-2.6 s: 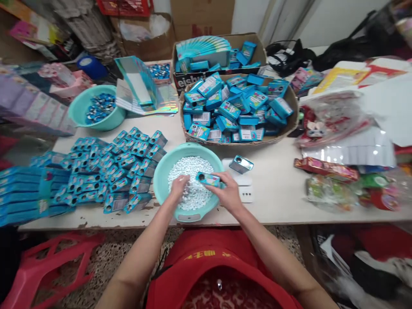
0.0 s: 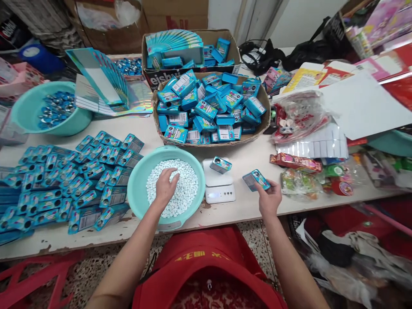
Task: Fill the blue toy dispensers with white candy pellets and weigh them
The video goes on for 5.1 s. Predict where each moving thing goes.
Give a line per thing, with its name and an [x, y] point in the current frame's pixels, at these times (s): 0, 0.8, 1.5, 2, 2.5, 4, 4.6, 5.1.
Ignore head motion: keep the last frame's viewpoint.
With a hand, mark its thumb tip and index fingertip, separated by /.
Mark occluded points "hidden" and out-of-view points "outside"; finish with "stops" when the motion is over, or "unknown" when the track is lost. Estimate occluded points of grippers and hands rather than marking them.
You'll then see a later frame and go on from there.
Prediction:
blue toy dispenser: [221, 166] [210, 177] [204, 179] [224, 171] [224, 171] [149, 144] [144, 144] [144, 144]
blue toy dispenser: [256, 180] [256, 181] [256, 181] [256, 181] [257, 180] [225, 170] stops
left hand: [177, 174]/[178, 170] [183, 161]/[193, 159] [175, 172]/[178, 174] [180, 179]/[179, 178] [186, 175]/[185, 174] [148, 141]/[141, 137] [190, 193]/[187, 193] [168, 173]/[168, 182]
right hand: [256, 182]/[266, 181] [206, 181]/[209, 172] [201, 186]/[206, 177] [221, 174]/[227, 167] [254, 186]/[257, 183] [224, 169]/[226, 164] [247, 181]/[252, 177] [241, 175]/[242, 172]

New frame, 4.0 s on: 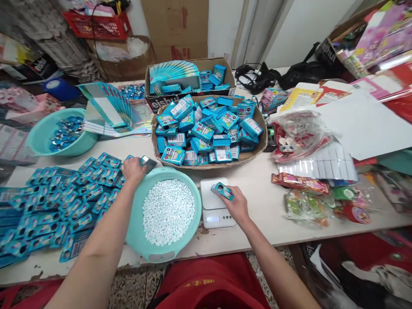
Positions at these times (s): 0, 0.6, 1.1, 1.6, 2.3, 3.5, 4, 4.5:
blue toy dispenser: [223, 191] [220, 190] [220, 190] [201, 199] [190, 202] [218, 190] stops
blue toy dispenser: [173, 155] [173, 155] [173, 155] [173, 155] [173, 155] [172, 148] [185, 197] [199, 236]
left hand: [146, 162]/[140, 157] [186, 216]/[184, 215] [163, 195]/[163, 205] [162, 182]/[165, 195] [153, 176]/[161, 191] [160, 143]/[164, 143] [184, 196]/[185, 195] [180, 187]/[180, 184]
right hand: [220, 192]/[224, 186] [246, 206]/[251, 200] [238, 199]/[240, 194] [196, 206]/[199, 196] [184, 207]/[187, 196] [214, 204]/[217, 194] [190, 219]/[204, 187] [198, 236]/[202, 221]

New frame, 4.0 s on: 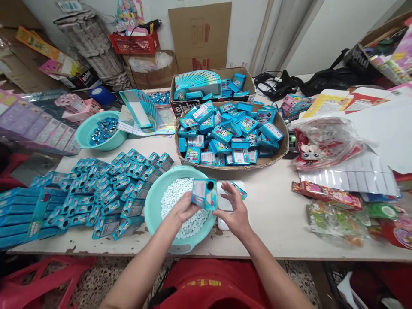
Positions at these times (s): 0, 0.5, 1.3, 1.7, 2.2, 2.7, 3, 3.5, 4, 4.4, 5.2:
blue toy dispenser: [205, 194] [217, 234] [197, 217] [188, 215] [187, 213] [190, 212] [190, 212] [192, 207] [202, 206] [201, 207] [187, 210]
left hand: [204, 193]/[205, 192] [198, 186]/[198, 184] [186, 202]/[183, 207] [171, 195]/[172, 196] [173, 190]/[177, 196] [178, 189]/[181, 194] [179, 187]/[183, 191] [184, 195]/[189, 193] [195, 216]/[185, 209] [188, 205]/[185, 206] [168, 187]/[172, 193]
right hand: [211, 213]/[225, 185] [217, 233]/[220, 219] [191, 222]/[197, 211] [186, 218]/[186, 208] [183, 219]/[186, 208] [185, 216]/[187, 206] [184, 216]/[186, 205] [186, 210]/[189, 201] [197, 207]/[202, 199] [196, 209]/[201, 200] [183, 216]/[185, 206]

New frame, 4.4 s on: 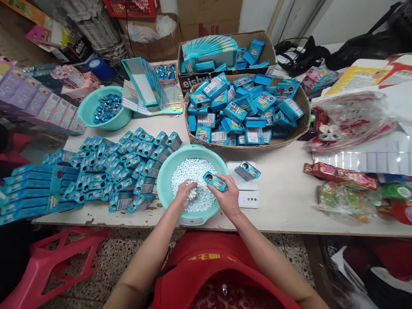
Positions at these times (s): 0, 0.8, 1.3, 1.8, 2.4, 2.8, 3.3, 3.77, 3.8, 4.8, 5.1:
blue toy dispenser: [247, 172] [247, 172] [247, 172] [247, 172] [247, 172] [247, 172] [247, 172] [247, 172] [247, 172] [225, 178] [232, 180]
blue toy dispenser: [215, 182] [201, 185] [202, 188] [203, 186] [202, 186] [204, 188] [289, 195] stops
left hand: [199, 182]/[195, 183] [182, 162]/[185, 169] [187, 162]/[188, 170] [192, 161]/[192, 171] [187, 162]/[187, 171] [185, 160]/[184, 168] [200, 184]/[201, 183] [206, 189]/[207, 187] [206, 188]/[207, 186] [203, 167]/[205, 167] [225, 175]/[218, 173]
right hand: [209, 184]/[214, 176] [195, 191]/[197, 182] [195, 190]/[198, 181] [196, 190]/[199, 180] [195, 191]/[199, 182] [199, 195]/[204, 184] [289, 192]/[298, 191] [256, 181]/[274, 173] [252, 178]/[267, 170] [223, 182]/[226, 173] [229, 184]/[233, 174]

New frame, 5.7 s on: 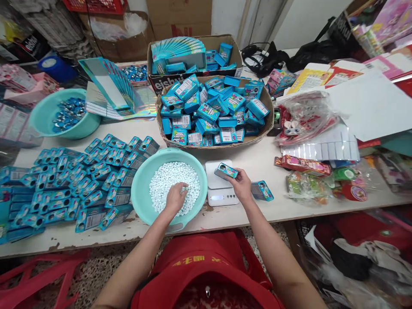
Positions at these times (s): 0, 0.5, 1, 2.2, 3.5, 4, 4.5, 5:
blue toy dispenser: [227, 173] [226, 172] [226, 172] [123, 223] [122, 220] stops
blue toy dispenser: [262, 191] [262, 191] [262, 191] [237, 176] [223, 174] [210, 178] [191, 187] [226, 172]
left hand: [187, 190]/[188, 187] [195, 176]/[195, 174] [204, 171]/[204, 169] [121, 228]/[116, 224] [168, 176]/[169, 183] [163, 160]/[169, 175] [163, 158]/[168, 173] [193, 139]/[188, 132]
right hand: [226, 176]/[232, 169] [239, 208]/[239, 206] [243, 211]/[243, 209] [234, 179]/[241, 173] [252, 189]/[254, 187] [206, 182]/[209, 172] [187, 191]/[189, 181] [225, 172]/[230, 167]

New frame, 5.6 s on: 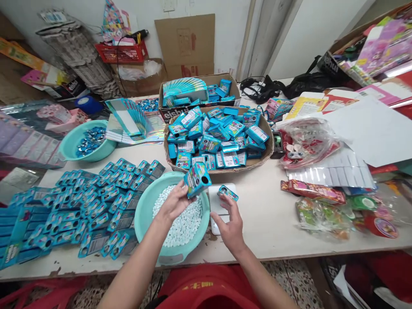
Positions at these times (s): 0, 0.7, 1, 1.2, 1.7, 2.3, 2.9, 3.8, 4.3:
blue toy dispenser: [197, 180] [186, 253] [187, 252] [189, 242] [186, 219] [181, 218] [184, 218] [182, 215] [190, 212]
left hand: [190, 186]/[190, 180] [182, 203]/[180, 194] [192, 232]/[192, 224] [185, 232]/[186, 231] [165, 206]/[165, 206] [161, 197]/[162, 201] [167, 196]/[168, 203] [161, 200]/[165, 201] [172, 211]/[169, 211]
right hand: [212, 212]/[222, 195] [183, 265]/[189, 240] [184, 255]/[190, 237] [190, 238]/[196, 227] [179, 225]/[184, 215] [173, 224]/[176, 212] [175, 224]/[179, 213] [173, 222]/[177, 211] [184, 219]/[190, 208]

